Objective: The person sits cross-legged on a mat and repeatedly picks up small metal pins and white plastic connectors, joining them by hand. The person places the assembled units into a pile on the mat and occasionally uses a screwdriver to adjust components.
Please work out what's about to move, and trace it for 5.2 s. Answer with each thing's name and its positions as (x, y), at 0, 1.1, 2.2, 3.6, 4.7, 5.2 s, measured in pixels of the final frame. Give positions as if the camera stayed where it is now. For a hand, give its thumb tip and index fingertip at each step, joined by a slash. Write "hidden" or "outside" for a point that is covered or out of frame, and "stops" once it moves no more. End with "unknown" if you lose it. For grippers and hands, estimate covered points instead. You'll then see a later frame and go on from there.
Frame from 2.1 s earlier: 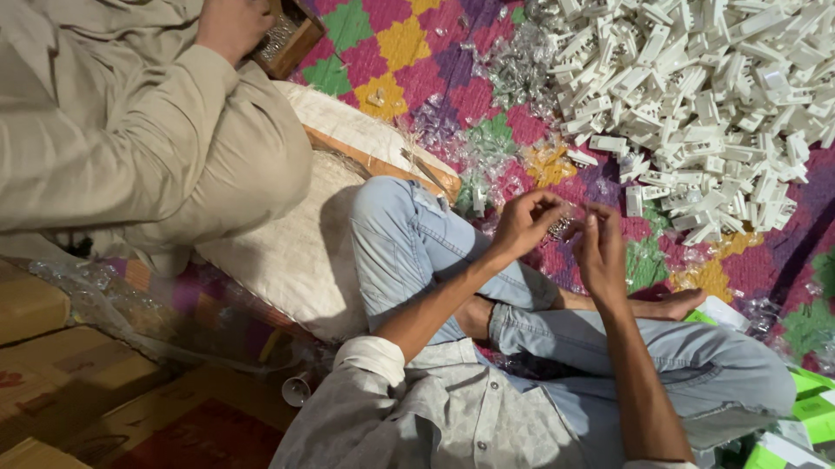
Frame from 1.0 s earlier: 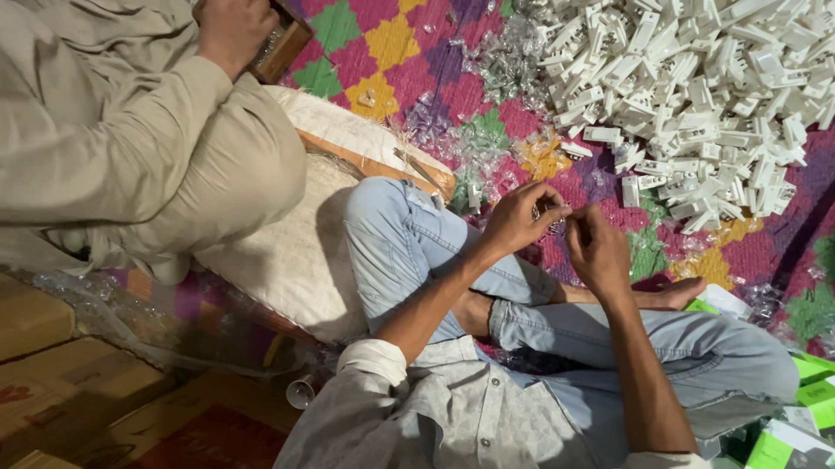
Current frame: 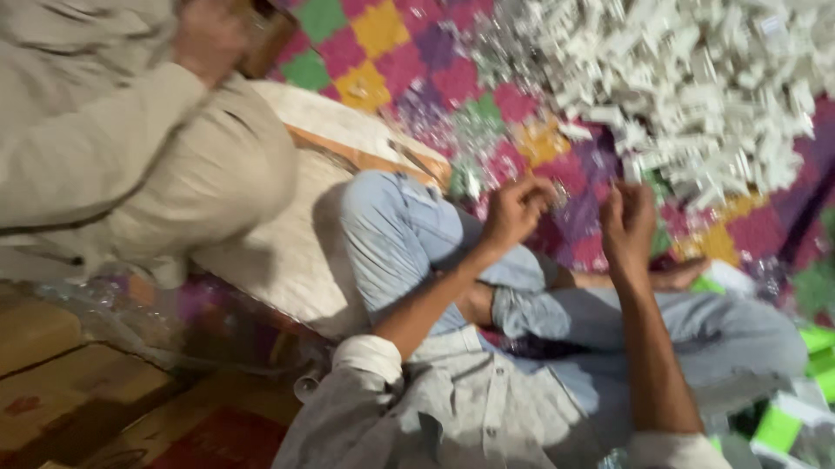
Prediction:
yellow-handled screwdriver: hidden (581, 211) (588, 219) (589, 217) (611, 206) (598, 200)
small clear plastic piece: (558, 191) (549, 203) (547, 207) (552, 214) hidden hidden
left hand: (546, 191)/(551, 187) (543, 200)/(546, 202) (549, 203)/(547, 208) (550, 204)/(536, 219) (451, 131)/(442, 134) unknown
right hand: (613, 189)/(613, 186) (556, 208)/(559, 207) (556, 211)/(558, 202) (560, 211)/(560, 213) (597, 195)/(594, 188) (582, 199)/(583, 194)

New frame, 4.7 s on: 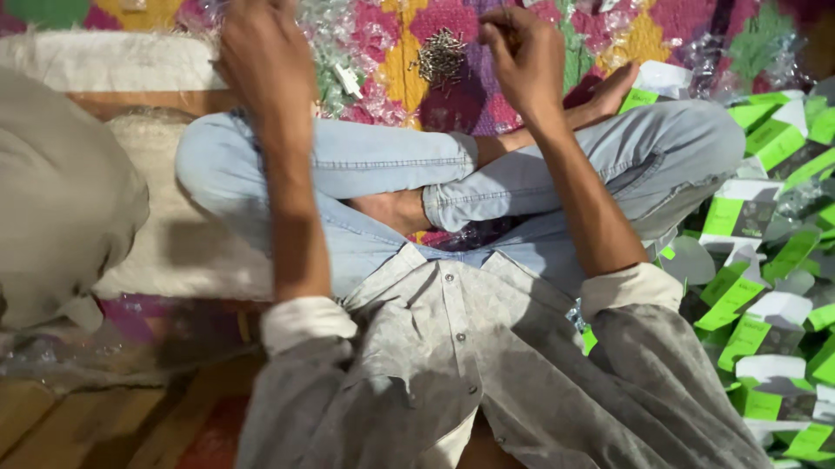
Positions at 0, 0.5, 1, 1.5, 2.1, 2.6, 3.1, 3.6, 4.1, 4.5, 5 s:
yellow-handled screwdriver: (510, 33) (490, 32) (483, 43) hidden hidden hidden (525, 25) (511, 34) (501, 37) (485, 49) hidden
small clear plastic piece: hidden hidden hidden hidden hidden outside (426, 46) (458, 51) (457, 52) (442, 44) (445, 35)
right hand: (490, 25)/(483, 16) (472, 39)/(472, 31) (464, 43)/(471, 41) (445, 52)/(452, 41) (452, 55)/(457, 50) (439, 53)/(436, 45) (491, 16)/(488, 22) (469, 37)/(474, 22) (469, 38)/(465, 38) (450, 56)/(449, 55) (457, 42)/(452, 17)

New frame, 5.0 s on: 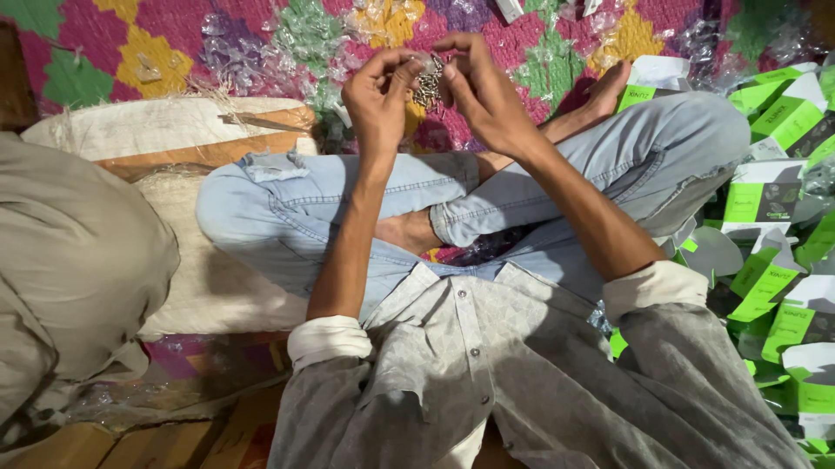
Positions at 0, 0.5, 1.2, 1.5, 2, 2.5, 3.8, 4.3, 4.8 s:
large bunch of small metal screws: (429, 83) (429, 83) (429, 83) (429, 83) (429, 83) hidden hidden (373, 82) (373, 84)
left hand: (419, 61)/(417, 54) (419, 64)/(420, 60) (378, 111)/(372, 107) (397, 103)/(372, 94) (418, 62)/(412, 58) (352, 65)/(361, 70) (366, 57)/(393, 38) (343, 62)/(349, 53) (342, 62)/(359, 48)
right hand: (446, 68)/(438, 44) (454, 77)/(447, 54) (432, 64)/(417, 51) (426, 63)/(422, 58) (428, 90)/(434, 44) (396, 94)/(397, 75) (377, 100)/(374, 88) (433, 90)/(429, 68) (448, 105)/(425, 84)

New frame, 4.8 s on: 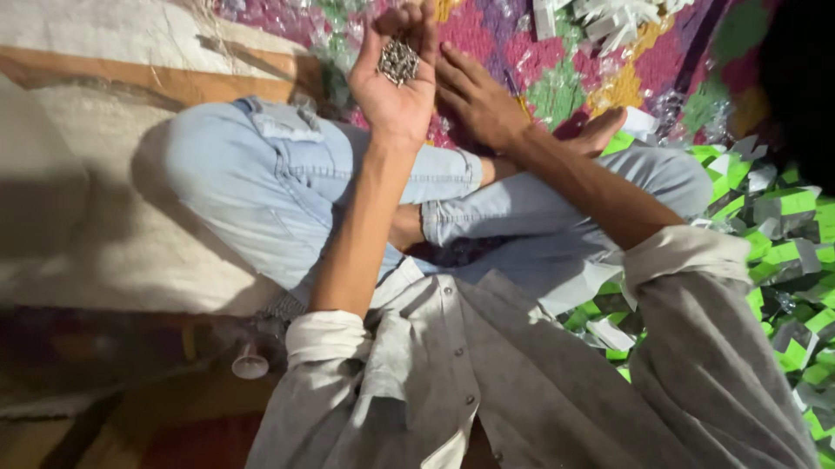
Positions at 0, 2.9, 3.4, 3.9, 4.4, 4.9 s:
right hand: (449, 103)/(433, 75) (513, 74)/(515, 66) (505, 81)/(508, 66) (455, 114)/(469, 66) (447, 83)/(453, 66) (443, 68)/(447, 51)

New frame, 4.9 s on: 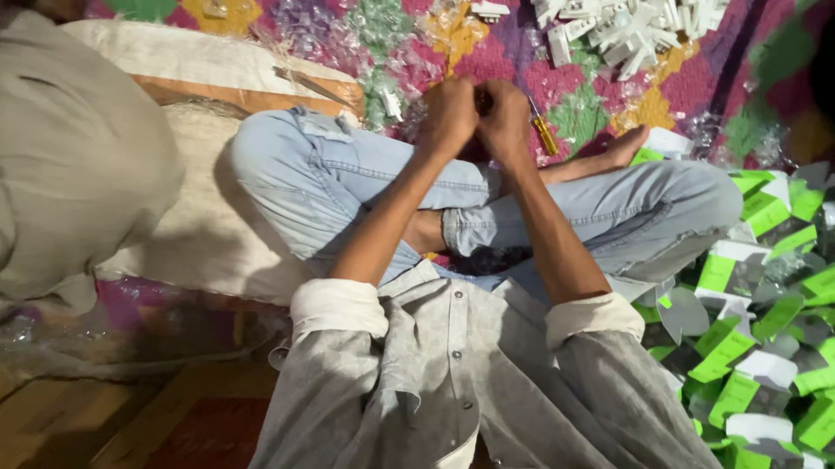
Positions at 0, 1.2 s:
left hand: (474, 90)/(475, 82) (416, 40)/(453, 34)
right hand: (471, 96)/(474, 81) (482, 129)/(475, 111)

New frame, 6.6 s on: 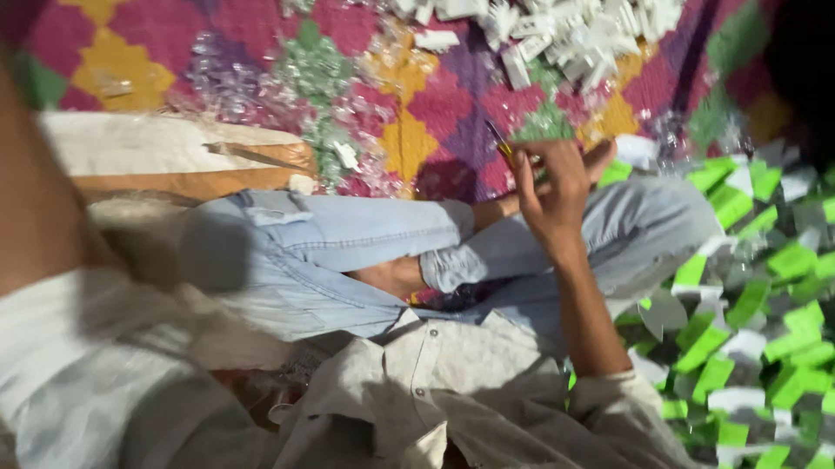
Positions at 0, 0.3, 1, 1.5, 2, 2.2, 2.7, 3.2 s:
yellow-handled screwdriver: (505, 149) (501, 142) (492, 127) (500, 107) (507, 87) (504, 96) (495, 119) (487, 141)
small clear plastic piece: hidden hidden hidden hidden hidden hidden (380, 114) (450, 142)
right hand: (518, 155)/(518, 146) (503, 153)/(516, 126) (491, 122)/(498, 115) (523, 92)/(507, 96) (503, 92)/(493, 97) (505, 92)/(494, 100) (492, 112)/(485, 127) (456, 146)/(459, 147)

